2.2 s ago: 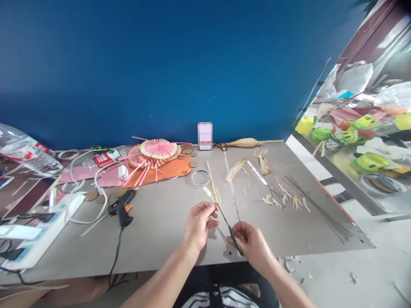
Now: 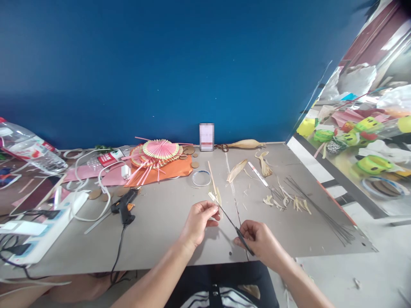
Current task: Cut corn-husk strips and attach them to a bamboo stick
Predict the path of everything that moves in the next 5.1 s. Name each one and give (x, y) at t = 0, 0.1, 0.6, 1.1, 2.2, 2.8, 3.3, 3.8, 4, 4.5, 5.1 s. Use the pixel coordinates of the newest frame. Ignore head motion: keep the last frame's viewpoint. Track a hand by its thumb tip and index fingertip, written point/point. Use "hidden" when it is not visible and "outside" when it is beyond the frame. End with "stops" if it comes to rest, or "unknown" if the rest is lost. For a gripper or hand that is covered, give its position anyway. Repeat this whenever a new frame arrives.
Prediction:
black-handled scissors: (237, 230) (237, 230) (238, 230) (240, 230) (243, 226) (242, 227) (241, 227) (245, 228) stops
small pale corn-husk petal: (213, 198) (212, 198) (213, 199) (215, 198) (221, 200) (209, 200) (212, 202) (216, 206) (215, 207) (214, 206) (212, 204)
left hand: (218, 207)/(218, 212) (218, 206)/(217, 211) (217, 204)/(217, 210) (220, 206)/(219, 213) (219, 209)/(219, 209) (216, 201)/(215, 203) (214, 204)/(213, 206) (216, 206)/(213, 208) (217, 209)/(215, 211) (217, 212)/(215, 211) (217, 209)/(220, 210)
right hand: (235, 240)/(245, 240) (235, 240)/(244, 241) (237, 241)/(246, 241) (238, 241)/(248, 241) (242, 236)/(252, 236) (241, 237)/(251, 237) (238, 235)/(248, 237) (243, 238)/(253, 238) stops

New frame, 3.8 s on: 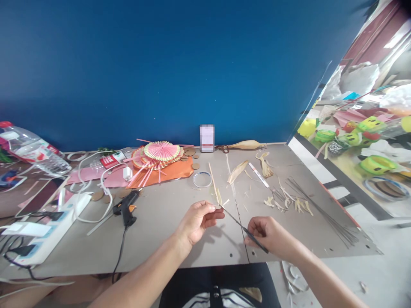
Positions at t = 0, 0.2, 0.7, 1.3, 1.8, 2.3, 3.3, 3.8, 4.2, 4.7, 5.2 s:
small pale corn-husk petal: (216, 208) (215, 208) (214, 207) (213, 205) (212, 206) (211, 206) (209, 206) (208, 205) (214, 213) (207, 204) (203, 201)
left hand: (216, 208)/(213, 210) (218, 211)/(215, 212) (218, 213)/(215, 213) (217, 211)/(220, 211) (219, 211)/(219, 215) (219, 211)/(218, 216) (212, 207)/(216, 212) (209, 206)/(213, 204) (212, 212)/(216, 207) (208, 212)/(210, 216) (201, 208)/(206, 209)
right hand: (244, 240)/(254, 239) (245, 242)/(255, 241) (246, 242)/(254, 243) (246, 241)/(254, 241) (248, 242)/(257, 239) (247, 241)/(257, 236) (254, 237)/(255, 232) (254, 237)/(254, 232) (219, 210)/(218, 214) (222, 199)/(219, 197) (221, 194)/(222, 198)

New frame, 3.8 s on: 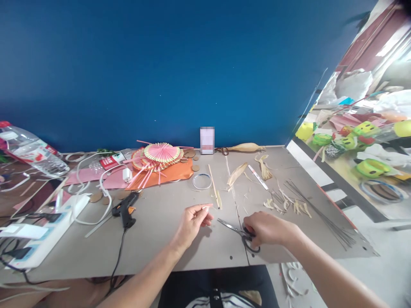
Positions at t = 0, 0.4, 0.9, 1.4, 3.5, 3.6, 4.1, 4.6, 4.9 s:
bamboo stick: (214, 186) (214, 186) (214, 186) (215, 185) (249, 224) (245, 178) (203, 194) (209, 182) (211, 175)
small pale corn-husk petal: (208, 207) (214, 214) (208, 206) (203, 202) hidden (205, 222) (216, 205) hidden hidden
left hand: (209, 207)/(213, 205) (213, 214)/(216, 208) (209, 214)/(210, 217) (202, 209)/(207, 211) (204, 259)/(210, 276) (204, 236)/(209, 246) (217, 203)/(220, 207) (223, 192)/(223, 194) (223, 190)/(223, 193)
right hand: (254, 239)/(254, 233) (220, 212)/(219, 215) (222, 200)/(219, 199) (221, 196)/(222, 200) (263, 236)/(268, 258) (252, 217)/(255, 233) (226, 205)/(225, 211) (223, 189)/(228, 198) (224, 187)/(227, 196)

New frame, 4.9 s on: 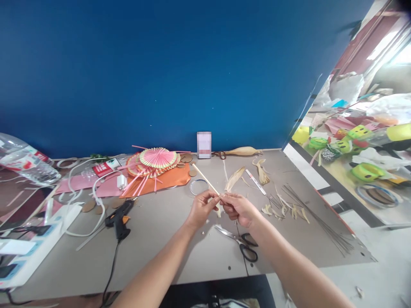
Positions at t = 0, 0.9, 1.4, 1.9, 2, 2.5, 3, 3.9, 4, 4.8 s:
bamboo stick: (209, 183) (219, 179) (202, 192) (220, 187) (219, 192) (220, 195) stops
small pale corn-husk petal: hidden (213, 195) (210, 196) (208, 197) (210, 197) (220, 202) (221, 205) (223, 207) (224, 207) (257, 206)
left hand: (220, 198)/(220, 201) (210, 201)/(210, 201) (218, 206)/(217, 208) (205, 203)/(205, 203) (208, 203)/(207, 204) (217, 208)/(217, 208) (218, 207)/(217, 211) (220, 211)/(221, 212) (220, 212)/(221, 213) (219, 216)/(219, 218)
right hand: (221, 194)/(225, 204) (232, 190)/(231, 198) (217, 200)/(223, 212) (234, 201)/(232, 203) (233, 207)/(228, 204) (219, 202)/(221, 207) (220, 206)/(222, 211) (223, 206)/(224, 208) (225, 203)/(226, 206) (260, 209)/(257, 208)

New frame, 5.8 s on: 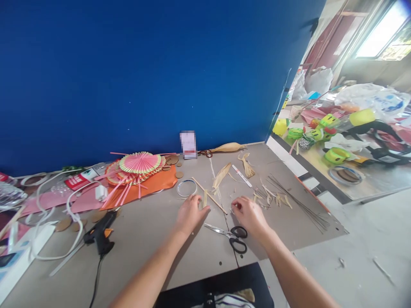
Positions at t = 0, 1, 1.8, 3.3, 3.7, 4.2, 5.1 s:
longer yellowish corn-husk strip: (205, 199) (210, 210) (209, 207) (211, 206) (209, 205) (206, 201) (206, 206)
left hand: (207, 207)/(202, 201) (210, 215)/(210, 216) (210, 217)/(208, 218) (209, 223)/(205, 224) (211, 218)/(209, 215) (208, 209)/(205, 213) (207, 215)/(206, 214)
right hand: (236, 205)/(233, 207) (212, 203)/(216, 206) (210, 204)/(214, 208) (213, 196)/(216, 203) (211, 201)/(213, 207) (206, 207)/(210, 209) (211, 196)/(214, 198)

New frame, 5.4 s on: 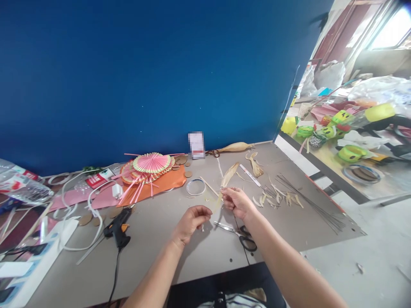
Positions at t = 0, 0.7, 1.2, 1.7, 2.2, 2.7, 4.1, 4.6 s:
black-handled scissors: (238, 234) (238, 234) (238, 232) (234, 224) (227, 222) (227, 220) (228, 222) (228, 224)
longer yellowish corn-husk strip: (218, 208) (222, 206) (198, 195) (198, 194) (201, 195) (202, 196) (205, 200) (204, 199)
left hand: (211, 216)/(210, 213) (222, 214)/(219, 216) (204, 202)/(202, 204) (202, 198)/(202, 201) (206, 200)/(205, 201) (207, 202)/(206, 202) (210, 205)/(211, 208) (211, 207)/(211, 209)
right hand: (221, 191)/(226, 195) (223, 193)/(228, 199) (251, 240)/(250, 237) (237, 234)/(238, 231) (228, 232)/(235, 230) (229, 231)/(237, 229) (230, 233)/(237, 232) (227, 234)/(236, 233)

